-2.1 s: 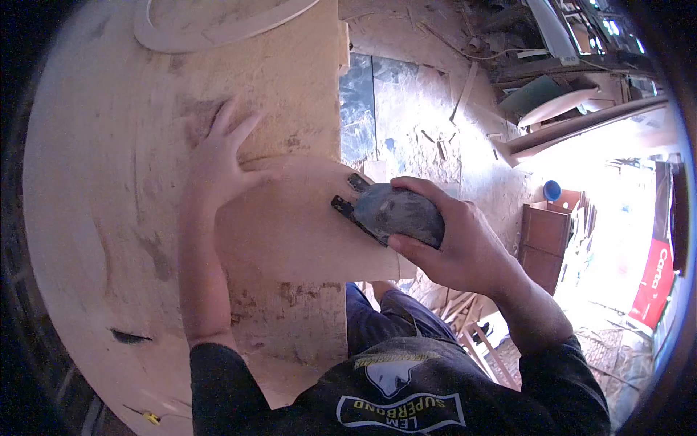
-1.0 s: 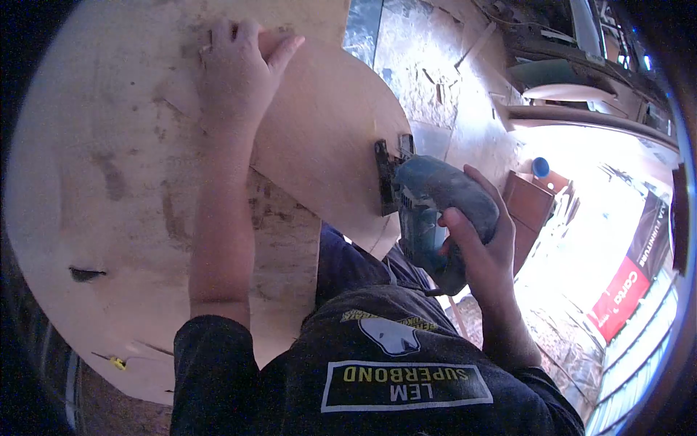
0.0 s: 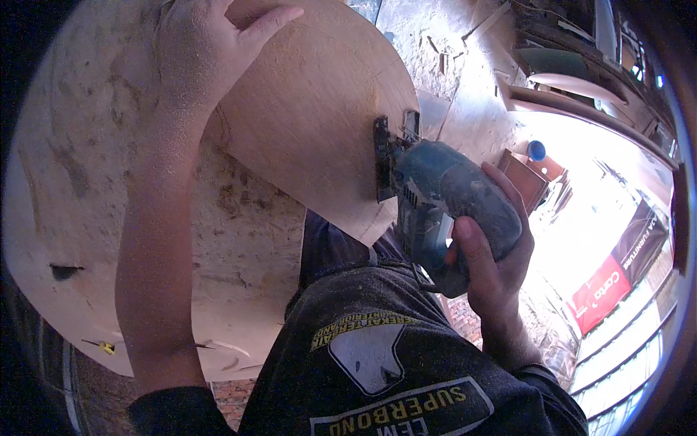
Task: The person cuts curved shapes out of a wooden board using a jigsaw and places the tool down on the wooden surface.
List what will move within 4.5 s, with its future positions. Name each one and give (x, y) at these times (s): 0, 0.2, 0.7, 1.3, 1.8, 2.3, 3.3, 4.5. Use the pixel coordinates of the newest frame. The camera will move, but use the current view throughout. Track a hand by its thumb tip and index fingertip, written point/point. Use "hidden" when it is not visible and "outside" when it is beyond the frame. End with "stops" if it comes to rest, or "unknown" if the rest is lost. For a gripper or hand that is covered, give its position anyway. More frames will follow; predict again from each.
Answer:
teal electric jigsaw: (446, 202) (447, 202) (447, 196) (448, 192) (448, 188) (448, 184) (450, 176) (448, 164)
curved plywood piece: (313, 112) (311, 113) (310, 113) (308, 112) (306, 110) (304, 110) (303, 104) (298, 103)
right hand: (459, 220)/(484, 170) (465, 220)/(485, 170) (459, 220)/(482, 167) (459, 218)/(484, 159) (465, 209)/(487, 153) (465, 206)/(487, 149) (466, 200)/(489, 139) (460, 192)/(486, 129)

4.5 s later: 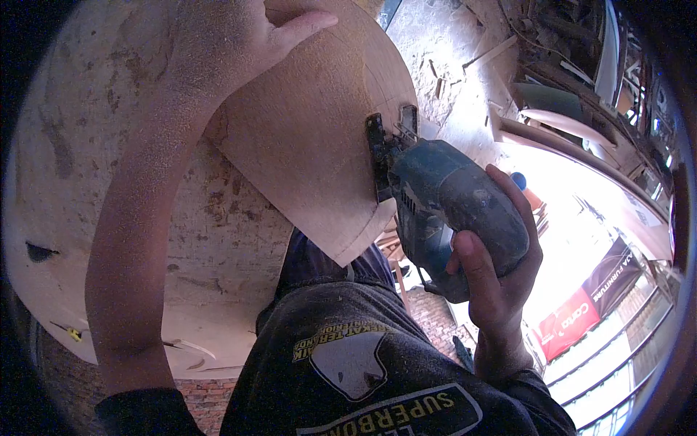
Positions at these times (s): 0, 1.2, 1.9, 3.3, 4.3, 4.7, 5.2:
teal electric jigsaw: (449, 205) (449, 194) (451, 187) (450, 177) (444, 173) (440, 169) (439, 166)
curved plywood piece: (311, 120) (308, 118) (308, 114) (302, 119) (298, 127) stops
left hand: (319, 20)/outside (320, 16)/outside (322, 14)/outside (311, 10)/outside (306, 10)/outside stops
right hand: (459, 234)/(488, 175) (462, 227)/(494, 160) (466, 219)/(494, 151) (468, 208)/(500, 133) (471, 210)/(499, 123) (471, 206)/(497, 119) (475, 204)/(499, 113)

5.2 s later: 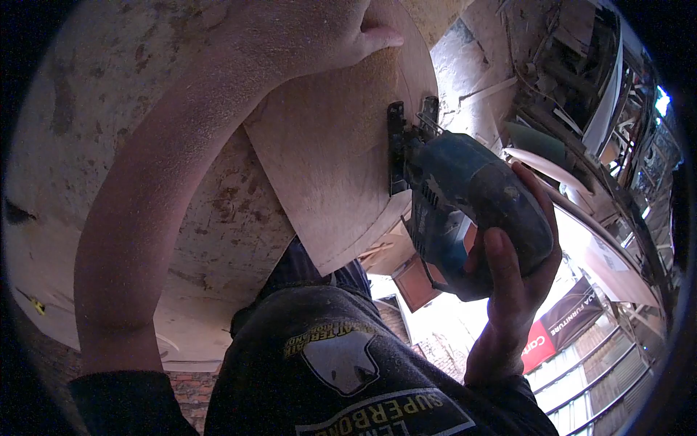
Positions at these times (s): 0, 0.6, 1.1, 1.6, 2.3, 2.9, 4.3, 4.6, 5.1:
teal electric jigsaw: (468, 201) (472, 194) (474, 194) (458, 225) (457, 211) (467, 205) (472, 193) (474, 191) (474, 187)
curved plywood piece: (338, 134) (338, 133) (336, 133) (344, 147) (356, 115) (363, 102) (359, 93) stops
left hand: (381, 30)/outside (385, 29)/outside (382, 27)/outside (440, 46)/(435, 25) outside outside outside stops
right hand: (498, 235)/(517, 167) (498, 228)/(523, 163) (497, 224)/(518, 157) (481, 245)/(500, 192) (482, 246)/(503, 197) (482, 246)/(505, 189) (495, 236)/(507, 180) (498, 230)/(507, 176) (498, 228)/(514, 171)

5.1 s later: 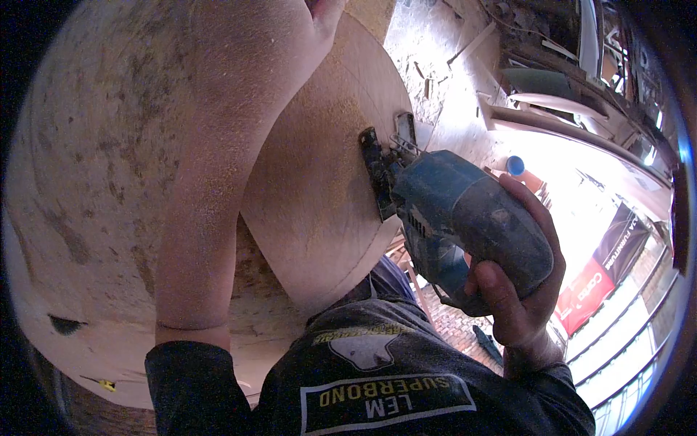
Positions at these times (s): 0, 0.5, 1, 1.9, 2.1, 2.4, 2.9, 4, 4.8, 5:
teal electric jigsaw: (461, 217) (461, 211) (460, 211) (462, 209) (457, 214) (458, 213) (452, 214) (476, 207) (502, 230) (505, 233)
curved plywood piece: (310, 159) (309, 159) (306, 163) (304, 169) (302, 176) (300, 176) (296, 183) (320, 177) (327, 190) (333, 188)
left hand: (319, 3)/outside outside (316, 2)/outside (314, 2)/outside (308, 9)/(276, 5) (308, 7)/(273, 4) (304, 8)/(269, 6) outside outside outside
right hand: (485, 269)/(507, 174) (481, 266)/(510, 169) (480, 264)/(512, 171) (483, 268)/(512, 172) (479, 274)/(514, 171) (480, 274)/(515, 166) (472, 281)/(513, 166) (493, 238)/(506, 142) (507, 258)/(520, 151) (508, 263)/(520, 151)

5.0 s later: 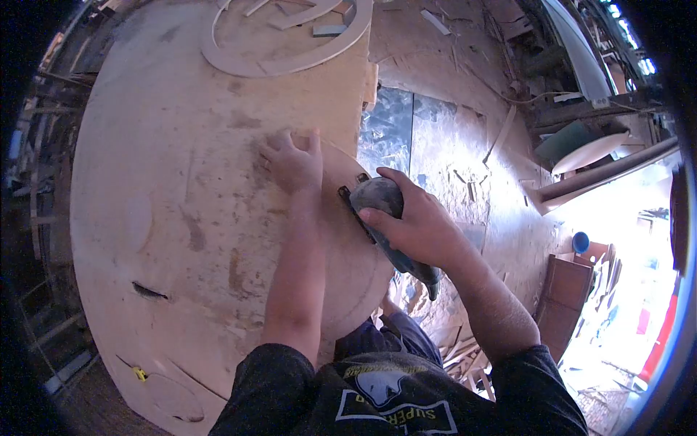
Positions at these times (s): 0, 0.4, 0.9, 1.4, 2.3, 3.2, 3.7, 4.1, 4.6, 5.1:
teal electric jigsaw: (382, 211) (390, 240) (385, 281) (380, 286) (380, 277) (381, 271) (382, 268) (382, 265) (378, 260) (380, 258)
curved plywood piece: (343, 240) (344, 245) (341, 257) (333, 255) (332, 247) (331, 243) (331, 241) (329, 239) stops
left hand: (312, 134)/(284, 133) (324, 144)/(313, 135) (343, 175)/(337, 153) (321, 177)/(313, 179) (319, 175)/(314, 179) (316, 175)/(313, 179) (317, 176)/(312, 179) (314, 175)/(312, 178) stops
right hand: (367, 214)/(386, 175) (380, 238)/(401, 204) (383, 278)/(411, 250) (386, 282)/(411, 255) (383, 281)/(411, 249) (384, 278)/(410, 246) (384, 274)/(412, 240) (383, 270)/(414, 240) (378, 265)/(408, 234) (380, 265)/(412, 229)

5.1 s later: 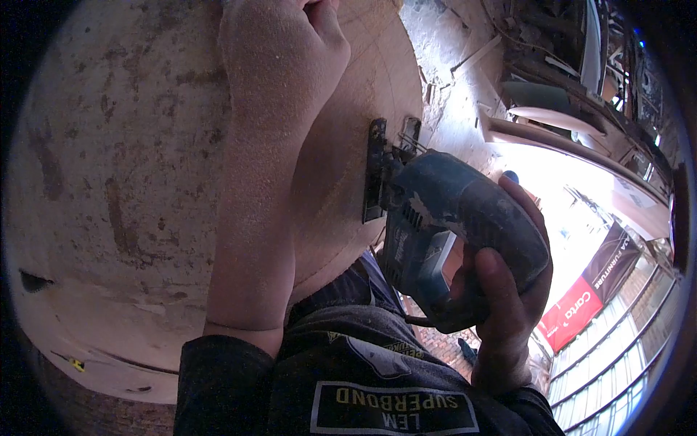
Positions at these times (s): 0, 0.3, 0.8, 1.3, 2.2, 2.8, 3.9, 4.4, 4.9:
teal electric jigsaw: (452, 222) (452, 222) (457, 214) (458, 208) (465, 201) (464, 193) (470, 177) (515, 204) (475, 249)
curved plywood piece: (330, 146) (328, 145) (328, 142) (326, 142) (328, 141) (324, 140) (329, 138) (356, 156) (341, 180)
left hand: (323, 4)/(316, 11) (319, 3)/(311, 7) (321, 2)/(311, 5) outside/(308, 5) (318, 1)/(310, 2) outside/(310, 6) outside outside (404, 26)/(403, 14)
right hand: (484, 258)/(507, 182) (485, 257)/(507, 181) (489, 247)/(511, 170) (488, 246)/(512, 164) (501, 237)/(514, 156) (504, 228)/(516, 146) (512, 209)/(515, 124) (513, 237)/(527, 143) (491, 262)/(504, 186)

